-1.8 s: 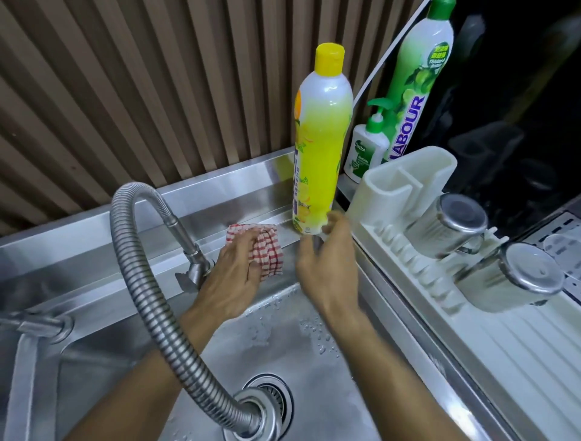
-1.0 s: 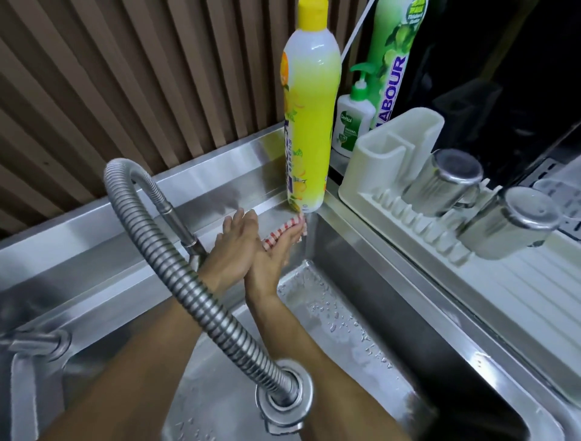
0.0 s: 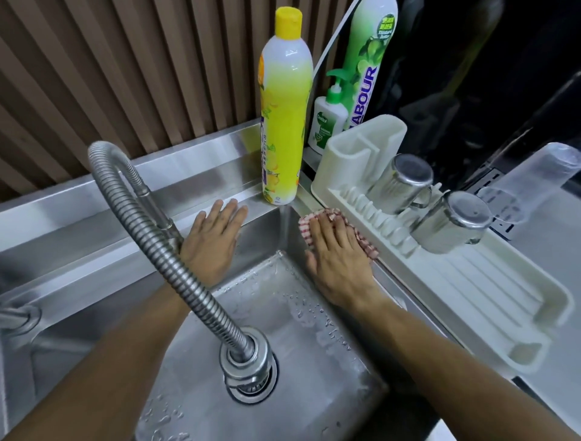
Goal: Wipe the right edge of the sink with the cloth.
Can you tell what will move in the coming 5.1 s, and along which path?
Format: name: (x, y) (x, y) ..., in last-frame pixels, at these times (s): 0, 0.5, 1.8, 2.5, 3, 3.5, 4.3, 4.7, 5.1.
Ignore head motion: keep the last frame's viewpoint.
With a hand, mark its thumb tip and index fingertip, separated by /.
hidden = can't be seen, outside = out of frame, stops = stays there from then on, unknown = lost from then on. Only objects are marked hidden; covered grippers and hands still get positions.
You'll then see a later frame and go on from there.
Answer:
red and white checkered cloth: (336, 233) (419, 323) (308, 216) (400, 300) (453, 389) outside (383, 336) (432, 360) hidden
left hand: (235, 231)/(240, 203) (233, 235)/(241, 206) (221, 235)/(239, 201) (223, 259)/(231, 215) (232, 332)/(220, 309) outside outside outside outside
right hand: (313, 247)/(320, 215) (415, 362)/(403, 310) (317, 251)/(294, 233) (396, 346)/(359, 306) (463, 415)/(468, 370) outside (398, 347)/(377, 328) (402, 409)/(416, 407) outside

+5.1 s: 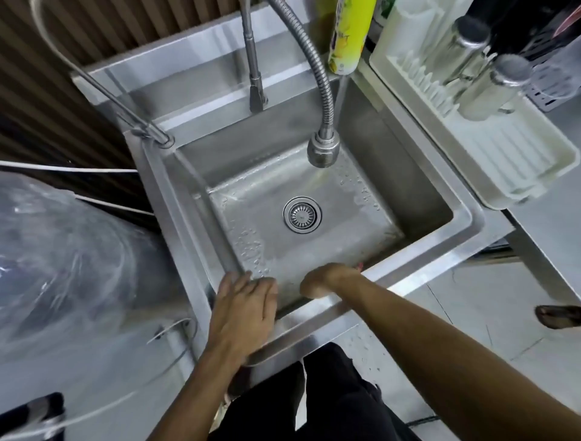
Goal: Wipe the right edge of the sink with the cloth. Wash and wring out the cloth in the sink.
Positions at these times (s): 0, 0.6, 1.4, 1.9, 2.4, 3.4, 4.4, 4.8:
red and white checkered cloth: hidden hidden (303, 190) (307, 189) (309, 199) (300, 191) (313, 196) (317, 197)
left hand: (271, 289)/(272, 292) (200, 244)/(190, 221) (268, 123)/(250, 118) (242, 96)/(260, 105) (305, 182)/(304, 190) (293, 172)/(287, 177) (281, 164)/(289, 179) (292, 196)/(291, 199)
right hand: (306, 287)/(309, 286) (206, 220)/(190, 226) (307, 173)/(293, 164) (312, 170)/(289, 167) (315, 190)/(306, 188) (310, 210)/(303, 184) (338, 168)/(323, 175) (340, 171)/(330, 175)

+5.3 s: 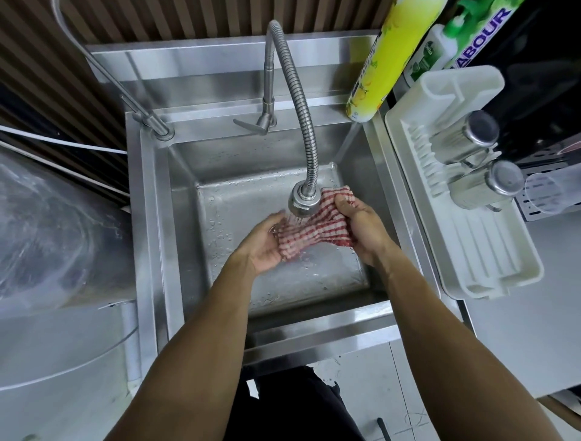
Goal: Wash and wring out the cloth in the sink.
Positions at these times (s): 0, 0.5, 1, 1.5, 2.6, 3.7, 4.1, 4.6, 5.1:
red and white checkered cloth: (316, 227) (304, 231) (293, 240) (280, 233) (291, 230) (292, 228) (280, 235) (263, 252) (284, 260)
left hand: (294, 220)/(302, 227) (279, 199)/(282, 205) (281, 207)/(283, 213) (294, 209)/(294, 226) (289, 231)/(286, 225) (281, 220)/(281, 205) (295, 242)/(290, 240) (286, 254)/(283, 264) (272, 225)/(280, 236)
right hand: (335, 200)/(323, 200) (336, 207)/(326, 211) (314, 216)/(308, 218) (285, 248)/(285, 218) (311, 224)/(303, 217) (313, 222)/(305, 221) (314, 220)/(305, 223) (302, 251)/(296, 243) (284, 229)/(241, 258)

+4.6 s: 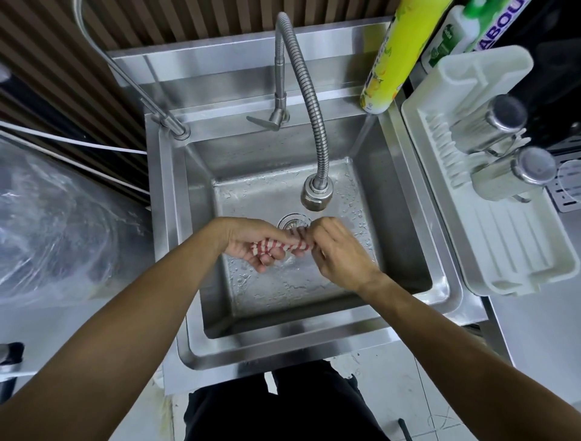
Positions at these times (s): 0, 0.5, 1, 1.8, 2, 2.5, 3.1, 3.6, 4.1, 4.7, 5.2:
red and white checkered cloth: (277, 246) (297, 254) (278, 235) (296, 247) (296, 252) (291, 238) (308, 219) (311, 209) (271, 257) (281, 235) (272, 245)
metal faucet lever handle: (263, 122) (263, 122) (263, 122) (263, 122) (263, 122) (263, 122) (263, 122) (277, 119) stops
left hand: (299, 248)/(297, 259) (285, 219)/(293, 230) (268, 234)/(270, 223) (277, 224)/(285, 220) (282, 209)/(289, 221) (283, 251)/(276, 249) (305, 205)/(304, 211) (284, 128)/(292, 111) (286, 209)/(305, 257) (271, 236)/(267, 235) (277, 265)/(259, 261)
right hand: (316, 246)/(309, 237) (296, 222)/(255, 252) (281, 242)/(288, 238) (294, 226)/(268, 255) (279, 247)/(268, 263) (295, 238)/(291, 230) (304, 236)/(301, 220) (306, 219)/(306, 213) (295, 244)/(274, 237) (283, 259)/(289, 259) (282, 260)/(279, 209)

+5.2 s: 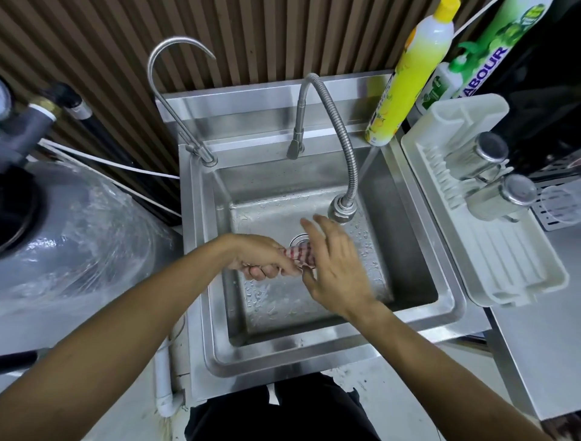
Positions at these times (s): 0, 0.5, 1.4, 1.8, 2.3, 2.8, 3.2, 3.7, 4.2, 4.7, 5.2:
red and white checkered cloth: (296, 256) (304, 246) (320, 256) (315, 248) (308, 272) (312, 264) (318, 249) (313, 245) (306, 251) (289, 242) (264, 255)
left hand: (301, 274)/(285, 271) (294, 243)/(294, 239) (320, 289)/(307, 273) (306, 239)/(306, 240) (300, 266)/(310, 260) (310, 297)/(297, 278) (314, 258)/(302, 257) (302, 238)/(298, 238) (295, 242)/(291, 241) (297, 248)/(288, 253) (276, 278)/(273, 243)
right hand: (304, 270)/(304, 224) (304, 264)/(313, 269) (326, 258)/(330, 249) (316, 267)/(320, 269) (300, 299)/(314, 293) (325, 258)/(316, 247) (329, 245)/(328, 246) (313, 267)/(317, 264) (301, 273)/(309, 268) (309, 242)/(311, 225) (280, 245)/(286, 244)

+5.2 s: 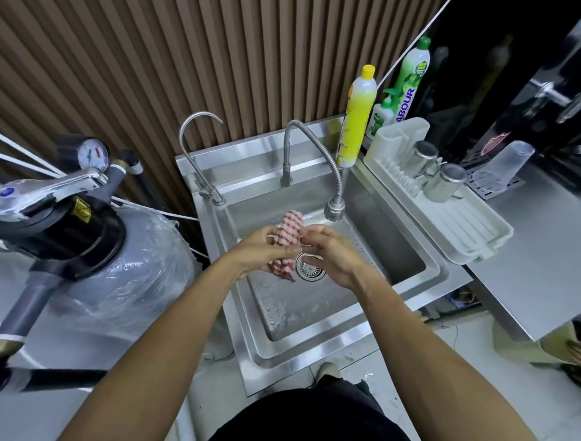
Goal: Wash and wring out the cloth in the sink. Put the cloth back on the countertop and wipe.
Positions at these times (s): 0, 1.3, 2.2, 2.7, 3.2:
red and white checkered cloth: (288, 244) (313, 259) (474, 279) (521, 277) (517, 272)
left hand: (302, 254)/(291, 238) (316, 227)/(317, 224) (453, 257)/(448, 255) (488, 251)/(482, 245) (457, 284)/(448, 260)
right hand: (299, 231)/(302, 232) (324, 240)/(322, 236) (491, 275)/(480, 260) (535, 271)/(545, 249) (504, 282)/(497, 268)

